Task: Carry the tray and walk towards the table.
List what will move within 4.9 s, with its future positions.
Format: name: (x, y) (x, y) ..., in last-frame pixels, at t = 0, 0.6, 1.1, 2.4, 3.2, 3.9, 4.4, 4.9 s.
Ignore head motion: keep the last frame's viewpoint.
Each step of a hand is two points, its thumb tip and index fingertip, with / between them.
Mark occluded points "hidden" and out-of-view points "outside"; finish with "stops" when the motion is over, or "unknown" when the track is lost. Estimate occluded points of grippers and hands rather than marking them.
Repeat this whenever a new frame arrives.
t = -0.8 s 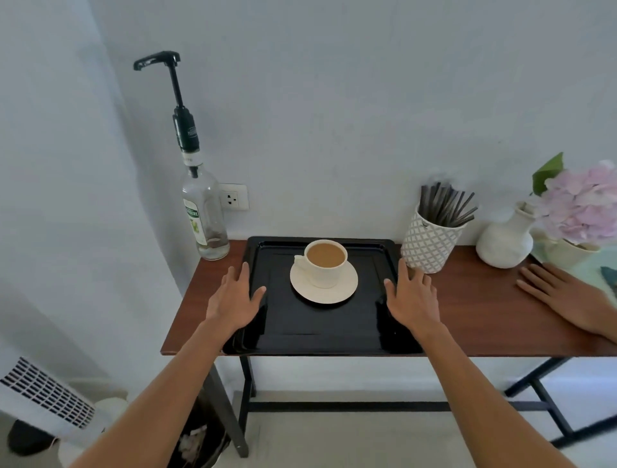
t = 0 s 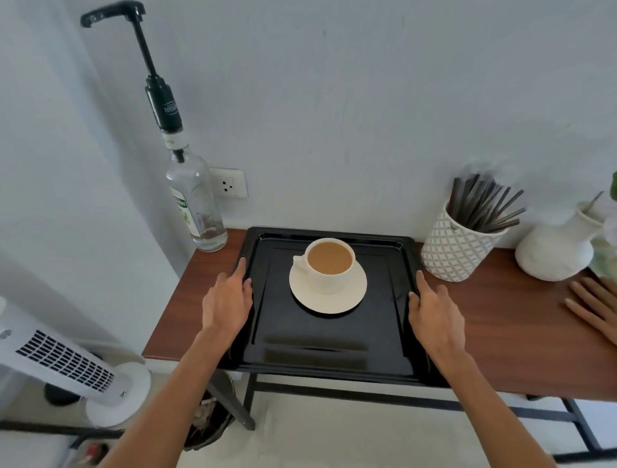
black tray with coffee cup and saucer: (328, 301) (328, 318) (304, 348) outside outside hidden hidden hidden
left hand: (246, 276)/(240, 254) (236, 300)/(227, 279) (194, 346)/(180, 319) outside unknown
right hand: (414, 293)/(422, 271) (416, 298)/(421, 274) (395, 308)/(397, 281) outside/(11, 425) outside outside unknown

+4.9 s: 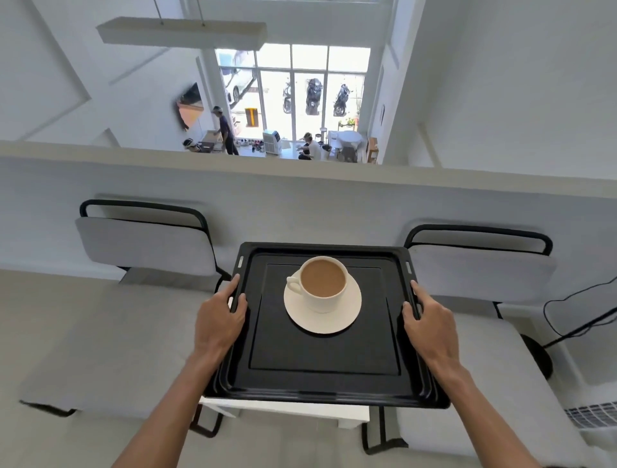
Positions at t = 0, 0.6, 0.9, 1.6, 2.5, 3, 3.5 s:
black tray with coffee cup and saucer: (325, 318) (295, 298) (286, 302) (292, 312) (295, 309) stops
left hand: (241, 292)/(235, 272) (233, 282)/(229, 266) (233, 285)/(231, 273) (250, 299)/(248, 288) (257, 296)/(254, 286) (258, 296)/(255, 285) (262, 316)/(254, 301)
right hand: (407, 303)/(415, 281) (358, 288)/(366, 271) (342, 296)/(350, 281) (338, 309)/(343, 297) (339, 307)/(345, 296) (339, 306)/(345, 295) (328, 324)/(338, 309)

